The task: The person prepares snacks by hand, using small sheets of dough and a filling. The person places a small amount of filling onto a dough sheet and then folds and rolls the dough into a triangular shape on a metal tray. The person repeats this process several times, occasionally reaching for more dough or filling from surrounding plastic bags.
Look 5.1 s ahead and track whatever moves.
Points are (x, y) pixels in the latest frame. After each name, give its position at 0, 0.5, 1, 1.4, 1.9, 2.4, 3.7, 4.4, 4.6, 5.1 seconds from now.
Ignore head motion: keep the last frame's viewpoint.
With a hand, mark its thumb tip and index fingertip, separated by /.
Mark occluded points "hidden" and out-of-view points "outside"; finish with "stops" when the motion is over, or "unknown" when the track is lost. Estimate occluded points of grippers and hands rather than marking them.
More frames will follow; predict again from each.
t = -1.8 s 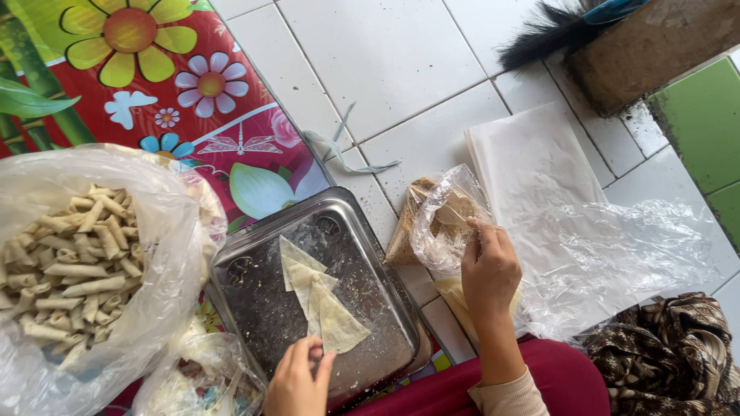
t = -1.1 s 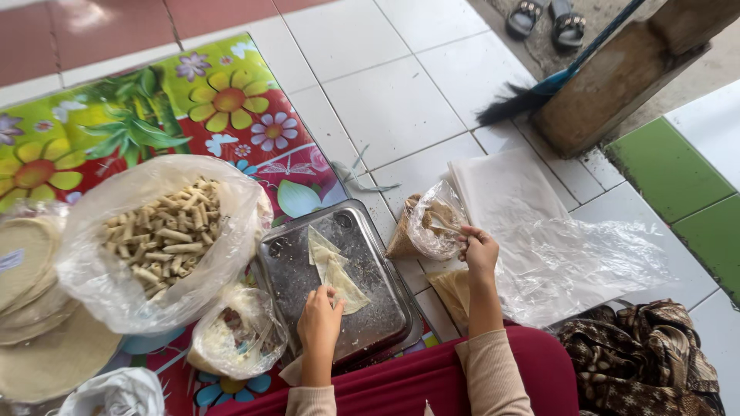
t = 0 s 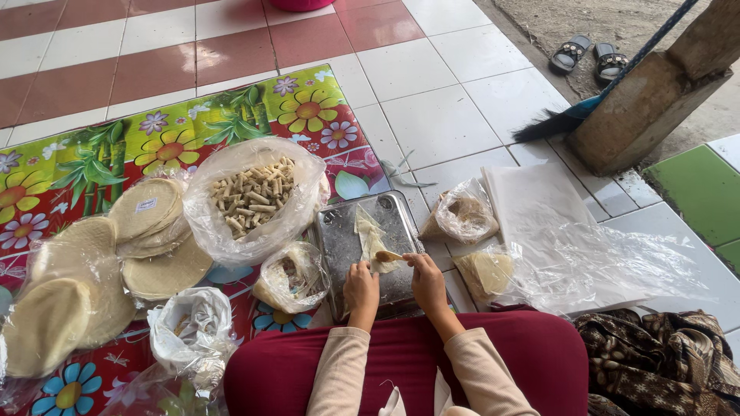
small wooden spoon: (392, 257) (392, 253) (463, 239) (463, 213) (460, 219) stops
left hand: (377, 273)/(367, 264) (371, 269)/(366, 264) (379, 263)/(376, 255) (381, 268)/(377, 259) (380, 267)/(377, 261) (376, 273)/(377, 264) (372, 262)/(369, 257) (370, 264)/(368, 261) (372, 262)/(369, 255) (370, 257)/(367, 252)
right hand: (415, 264)/(406, 255) (414, 264)/(405, 255) (477, 241)/(473, 233) (464, 233)/(469, 223) (388, 272)/(398, 266) (397, 273)/(397, 268) (374, 261)/(376, 258) (376, 265)/(379, 263) (378, 258)/(380, 257) (379, 258)/(377, 257)

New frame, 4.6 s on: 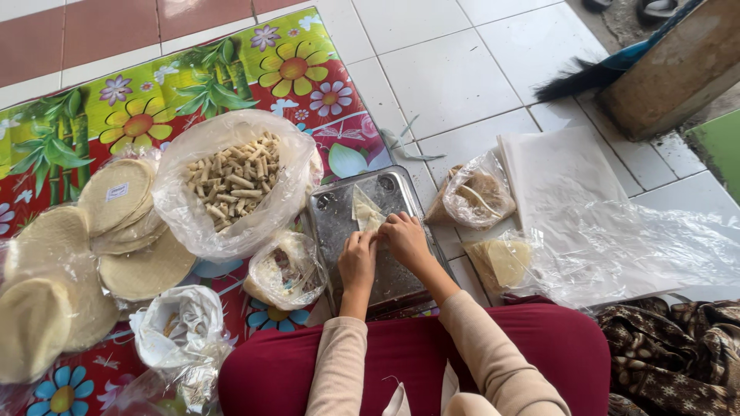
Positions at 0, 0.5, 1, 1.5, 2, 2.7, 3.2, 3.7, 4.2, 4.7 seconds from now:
small wooden spoon: (475, 198) (475, 198) (475, 198) (475, 198) (475, 198) (467, 210) (479, 199) (479, 204) (445, 203) (381, 236)
triangular dough sheet: (377, 231) (374, 229) (373, 230) (374, 226) (353, 229) hidden hidden hidden hidden hidden
triangular dough sheet: (370, 221) (370, 221) (370, 221) (370, 221) (370, 221) (373, 242) (376, 234) (377, 239) stops
left hand: (375, 241)/(372, 233) (372, 237)/(369, 230) (369, 235)/(364, 228) (369, 234)/(367, 224) (361, 220)/(359, 223) (369, 264)/(358, 265) (374, 250)/(368, 253) (365, 255)/(359, 256) stops
right hand: (382, 236)/(384, 234) (382, 236)/(381, 235) (380, 233)/(379, 231) (378, 231)/(379, 224) (392, 217)/(386, 206) (481, 228)/(484, 218) (490, 211)/(495, 205) (491, 214)/(485, 211) (473, 218)/(463, 211) (400, 239)/(395, 236)

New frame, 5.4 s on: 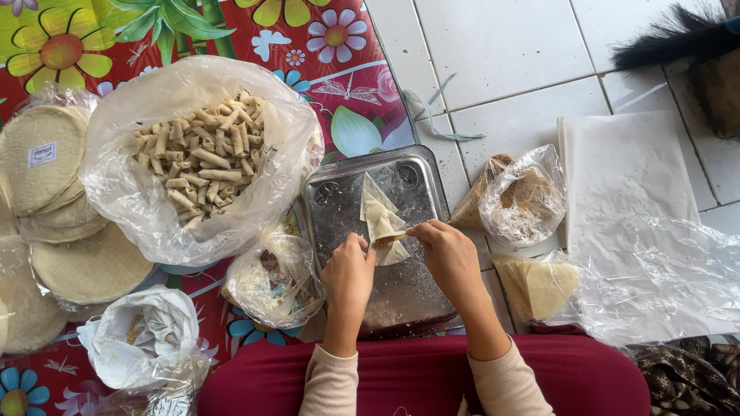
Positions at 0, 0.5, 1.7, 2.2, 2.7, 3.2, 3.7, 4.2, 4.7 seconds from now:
small wooden spoon: (392, 238) (395, 235) (529, 205) stops
triangular dough sheet: (387, 244) (386, 244) (389, 244) (388, 240) (388, 241) (388, 237) (388, 231) stops
left hand: (372, 252)/(362, 247) (375, 249)/(369, 250) (383, 254)/(374, 248) (382, 251)/(376, 249) (377, 259)/(377, 246) (381, 247)/(379, 243) (384, 238)/(379, 232) (384, 232)/(377, 225) (385, 232)/(377, 230)
right hand: (417, 236)/(410, 232) (419, 235)/(412, 230) (403, 259)/(417, 251) (399, 252)/(406, 251) (393, 272)/(390, 249) (397, 243)/(398, 238) (391, 249)/(394, 239) (392, 233)/(398, 230) (395, 233)/(396, 232)

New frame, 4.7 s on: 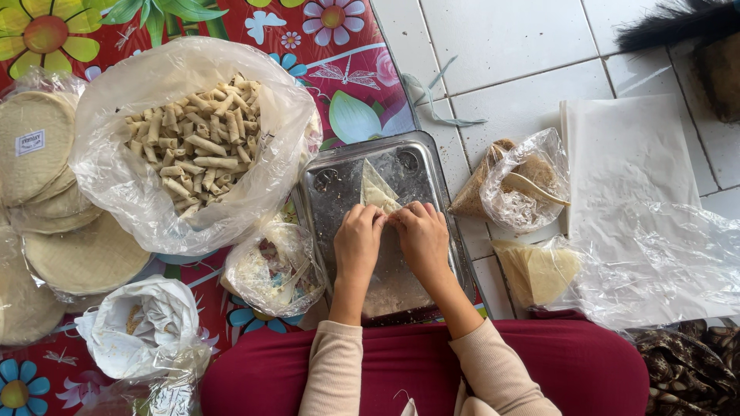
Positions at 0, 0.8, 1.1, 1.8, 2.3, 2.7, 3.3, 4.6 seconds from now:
small wooden spoon: (530, 188) (530, 188) (530, 188) (530, 188) (530, 188) (527, 181) (547, 174) (456, 206)
triangular dough sheet: (387, 215) (387, 211) (388, 208) (385, 201) (347, 175) hidden hidden hidden
triangular dough sheet: (379, 206) (379, 206) (379, 206) (379, 206) (379, 206) (379, 206) (385, 204) (395, 226)
left hand: (384, 218)/(376, 216) (385, 215)/(380, 207) (384, 214)/(377, 207) (384, 210)/(383, 194) (347, 183)/(350, 181) (364, 211)/(360, 199) (390, 220)/(376, 205) (384, 233)/(375, 222)
right hand: (395, 218)/(395, 218) (393, 215)/(395, 211) (393, 218)/(394, 206) (398, 205)/(395, 196) (481, 187)/(480, 175) (539, 208)/(542, 193) (561, 186)/(562, 183) (481, 213)/(475, 209)

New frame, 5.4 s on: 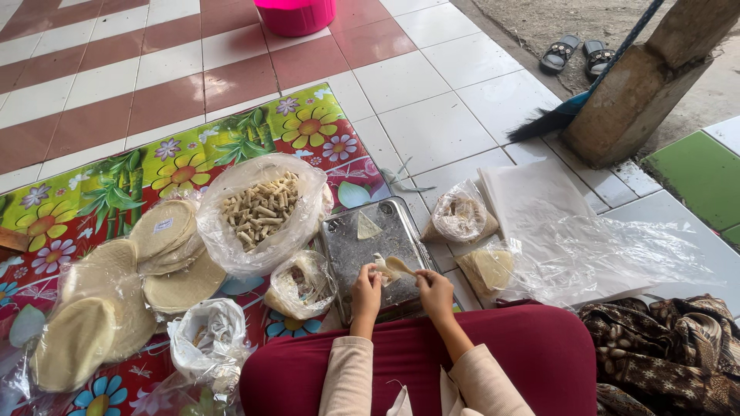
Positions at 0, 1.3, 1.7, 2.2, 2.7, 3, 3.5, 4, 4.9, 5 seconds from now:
small wooden spoon: (401, 267) (450, 220) stops
triangular dough sheet: (383, 273) (383, 266) (382, 266) (379, 263) (379, 264) (380, 261) (378, 261) (377, 261) (375, 255) (373, 255)
left hand: (379, 274)/(376, 267) (382, 280)/(383, 272) (381, 279)/(379, 271) (379, 275)/(375, 270) (379, 272)/(375, 269) (378, 268)/(377, 264) (378, 269)/(376, 266) (378, 269)/(376, 264) (369, 270)/(373, 250) (371, 266)/(372, 251)
right hand: (420, 276)/(418, 271) (392, 280)/(394, 272) (390, 287)/(388, 277) (383, 271)/(386, 270) (380, 267)/(386, 266) (386, 269)/(386, 268) (384, 267)/(383, 265) (383, 265)/(383, 263) (383, 258)/(381, 256) (380, 254)/(381, 252)

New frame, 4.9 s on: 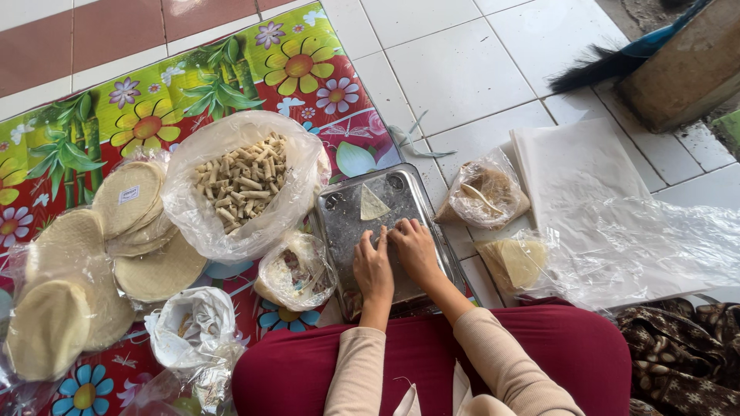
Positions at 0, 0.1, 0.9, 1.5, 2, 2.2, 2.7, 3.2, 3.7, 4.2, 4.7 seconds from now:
large plastic bag of rolled snacks: (243, 185) (243, 185) (243, 185) (249, 187) (235, 170) (237, 153) (238, 188) (226, 186) stops
triangular dough sheet: (384, 233) (382, 234) (347, 214) hidden hidden hidden hidden hidden hidden hidden hidden
left hand: (377, 250)/(381, 227) (379, 246)/(380, 229) (345, 218)/(349, 215) (219, 232)/(186, 249) (182, 188)/(197, 193) (169, 164)/(186, 168) (216, 242)/(207, 259) (305, 255)/(306, 252) (351, 253)/(347, 246) (361, 242)/(354, 234) (365, 205)/(360, 206)
right hand: (393, 237)/(392, 234) (390, 233)/(390, 230) (417, 215)/(414, 208) (399, 229)/(393, 225) (393, 230)/(387, 226) (393, 228)/(387, 223) (396, 232)/(391, 228) (376, 216)/(389, 202) (383, 211)/(385, 210) (474, 210)/(475, 189) (493, 189)/(494, 190)

